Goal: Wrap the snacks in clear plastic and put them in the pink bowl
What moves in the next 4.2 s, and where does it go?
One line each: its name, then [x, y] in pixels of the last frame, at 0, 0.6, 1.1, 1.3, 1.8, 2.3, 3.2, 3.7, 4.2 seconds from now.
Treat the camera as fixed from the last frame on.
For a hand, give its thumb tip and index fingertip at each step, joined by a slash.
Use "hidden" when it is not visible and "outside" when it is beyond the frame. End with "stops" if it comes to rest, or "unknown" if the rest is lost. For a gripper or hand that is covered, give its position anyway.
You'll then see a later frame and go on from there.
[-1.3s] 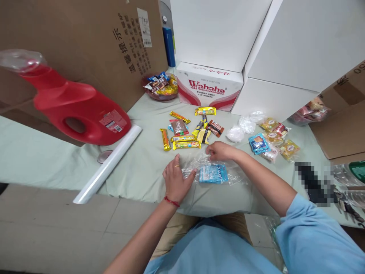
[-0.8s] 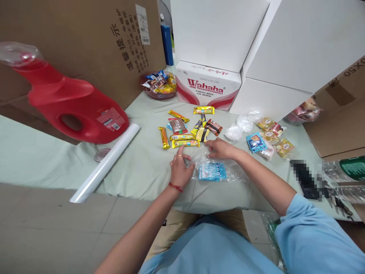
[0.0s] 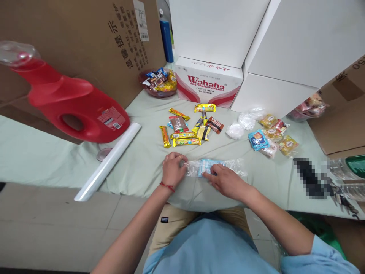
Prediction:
blue biscuit packet: [210, 167] [212, 161] [202, 158] [210, 158] [215, 159] [286, 167] [283, 160] [282, 157] [282, 157]
clear plastic wrap sheet: [220, 167] [227, 163] hidden hidden hidden hidden hidden hidden hidden
pink bowl: [160, 88] [160, 88] [160, 88] [160, 88] [160, 88] [160, 88] [160, 88] [160, 85] [163, 100]
bunch of assorted snack packets: [160, 80] [160, 80] [160, 80] [160, 80] [160, 80] [160, 80] [160, 80] [159, 79] [162, 96]
left hand: [186, 163]/[187, 161] [215, 176]/[219, 164] [214, 177]/[221, 171] [208, 188]/[214, 178] [183, 188]/[187, 182] [179, 183]/[183, 172] [168, 145]/[168, 139] [165, 100]/[161, 90] [162, 114]/[157, 111]
right hand: [210, 181]/[202, 175] [234, 164]/[234, 156] [207, 157]/[207, 155] [191, 162]/[198, 156] [206, 167]/[203, 165] [293, 165]/[292, 165] [271, 146]/[276, 137] unknown

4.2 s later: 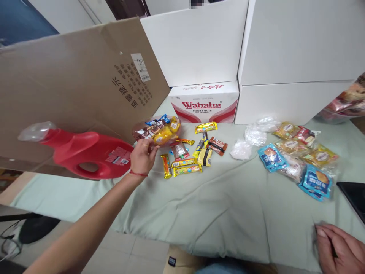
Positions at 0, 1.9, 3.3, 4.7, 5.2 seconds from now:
blue biscuit packet: [316, 182] hidden [296, 227] [209, 210] [209, 210]
pink bowl: [158, 133] [222, 227] [222, 216] stops
blue biscuit packet: [272, 158] [272, 158] [272, 158] hidden [210, 239]
bunch of assorted snack packets: [158, 129] [204, 134] stops
left hand: [158, 147]/[154, 144] [193, 241]/[200, 237] [180, 171]/[175, 161] [185, 210]/[189, 208] [186, 211]/[189, 209]

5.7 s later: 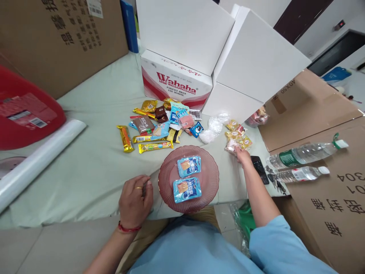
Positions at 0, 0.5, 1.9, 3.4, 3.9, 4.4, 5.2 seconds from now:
pale pink wrapped snack: [232, 147] [235, 154] [181, 172] stops
yellow wrapped snack: [233, 135] [233, 135] [231, 137] [208, 169] stops
yellow wrapped snack: [245, 142] [245, 142] [245, 142] [245, 142] [189, 159] [192, 157] [192, 157]
red and white wrapped snack: [241, 129] [241, 129] [241, 129] [241, 129] [241, 129] [236, 133] [218, 169]
right hand: [235, 144]/[233, 148] [237, 154]/[238, 155] [230, 130]/[232, 135] [244, 142]/[246, 144] [197, 159]/[189, 157] [241, 132]/[239, 135] [228, 168]/[225, 159]

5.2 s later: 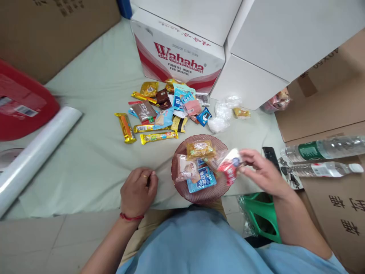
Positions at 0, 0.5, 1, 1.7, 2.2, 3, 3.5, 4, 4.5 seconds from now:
pink bowl: [201, 169] [201, 169] [201, 169] [201, 169] [210, 168] [254, 127] [254, 121] stops
red and white wrapped snack: [229, 165] [211, 178] [211, 178] [211, 178] [211, 178] hidden hidden hidden hidden
yellow wrapped snack: [241, 113] [241, 113] [240, 113] [188, 188] [200, 183] hidden hidden hidden hidden
crumpled clear plastic wrap: [217, 125] [217, 125] [217, 125] [217, 125] [217, 125] [217, 125] [216, 124] [216, 142] [226, 134]
left hand: [154, 172]/[155, 173] [154, 172]/[155, 173] [154, 172]/[155, 173] [143, 179]/[145, 175] [185, 180]/[191, 167] [127, 182]/[127, 169] [123, 183]/[124, 173] [195, 162]/[191, 151] [197, 143]/[192, 145]
right hand: [242, 165]/[238, 153] [221, 164]/[223, 165] [245, 108]/[246, 111] [197, 180]/[188, 170] [211, 208]/[208, 196] [253, 143]/[252, 139] [219, 127]/[217, 126] [222, 141]/[225, 142] [237, 139]/[237, 139]

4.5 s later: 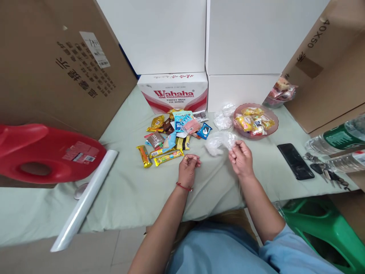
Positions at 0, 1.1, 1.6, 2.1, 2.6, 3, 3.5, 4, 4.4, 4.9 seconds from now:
crumpled clear plastic wrap: [220, 142] [208, 156] [210, 160] [218, 156] [209, 155] [207, 159] [210, 161] [211, 160] [203, 158] [207, 155]
left hand: [197, 156]/[195, 158] [201, 161]/[194, 152] [201, 158]/[199, 156] [200, 159]/[195, 159] [203, 159]/[202, 161] [207, 163]/[205, 166] [193, 156]/[197, 160] [198, 163]/[198, 164] [198, 161]/[197, 165] [204, 165]/[203, 166]
right hand: [230, 144]/[234, 144] [218, 120]/[219, 113] [219, 142]/[214, 145] [219, 154]/[225, 156] [212, 157]/[214, 157] [209, 162]/[211, 162] [222, 162]/[226, 163] [224, 158]/[228, 157] [205, 172]/[203, 168] [205, 164]/[205, 165]

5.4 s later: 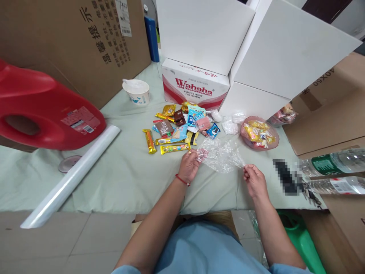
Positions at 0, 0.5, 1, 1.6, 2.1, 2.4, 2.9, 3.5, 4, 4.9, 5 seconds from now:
crumpled clear plastic wrap: [221, 155] [218, 167] [226, 171] [226, 178] [226, 182] [224, 179] [215, 179] [201, 172] [203, 177] [205, 186] [204, 186]
left hand: [201, 153]/[196, 156] [202, 159]/[198, 160] [203, 152]/[197, 152] [219, 178]/[223, 171] [215, 181]/[218, 169] [222, 181]/[221, 183] [219, 175]/[219, 179] [187, 179]/[187, 181] [200, 186]/[200, 190] [185, 189]/[186, 193] [186, 189]/[187, 193]
right hand: [244, 165]/[244, 168] [224, 158]/[226, 152] [246, 176]/[246, 179] [242, 186]/[242, 189] [233, 170]/[233, 172] [232, 171]/[230, 173] [221, 173]/[219, 175] [233, 170]/[233, 171] [216, 176]/[214, 175] [226, 168]/[219, 167] [222, 177]/[214, 169]

